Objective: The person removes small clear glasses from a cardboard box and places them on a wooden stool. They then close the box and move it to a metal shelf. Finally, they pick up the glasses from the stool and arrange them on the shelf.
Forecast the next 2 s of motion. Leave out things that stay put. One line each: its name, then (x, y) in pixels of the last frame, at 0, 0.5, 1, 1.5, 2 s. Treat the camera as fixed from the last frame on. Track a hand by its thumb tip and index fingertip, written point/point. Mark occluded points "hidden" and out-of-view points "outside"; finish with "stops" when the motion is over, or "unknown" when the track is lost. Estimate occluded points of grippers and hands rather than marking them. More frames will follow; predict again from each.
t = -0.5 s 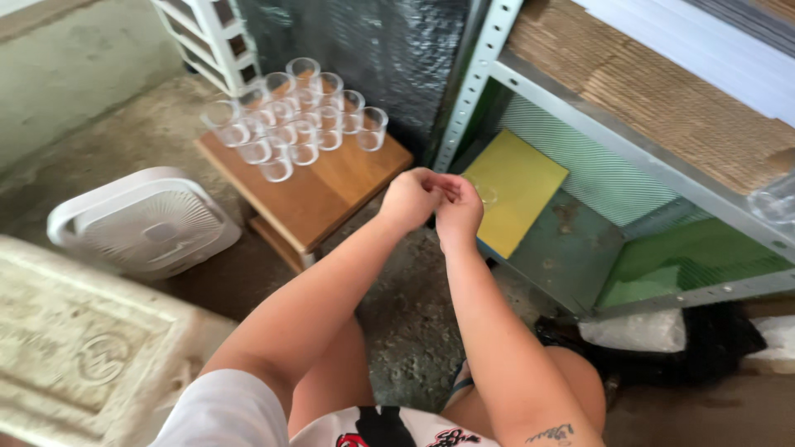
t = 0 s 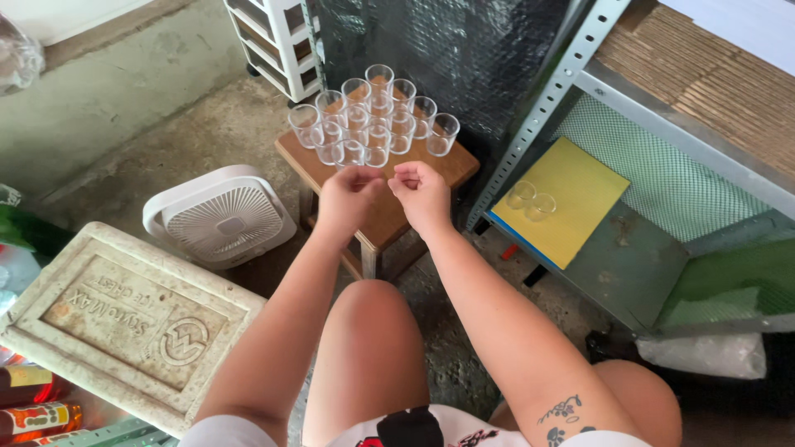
small clear glass: (352, 156) (352, 156) (352, 166) (351, 167) (399, 170)
left hand: (380, 184)/(380, 174) (341, 179)/(325, 160) (354, 183)/(338, 164) (354, 185)/(337, 165) (394, 192)/(380, 167)
right hand: (390, 181)/(397, 169) (361, 184)/(370, 162) (353, 186)/(366, 163) (354, 187)/(365, 163) (395, 190)/(410, 167)

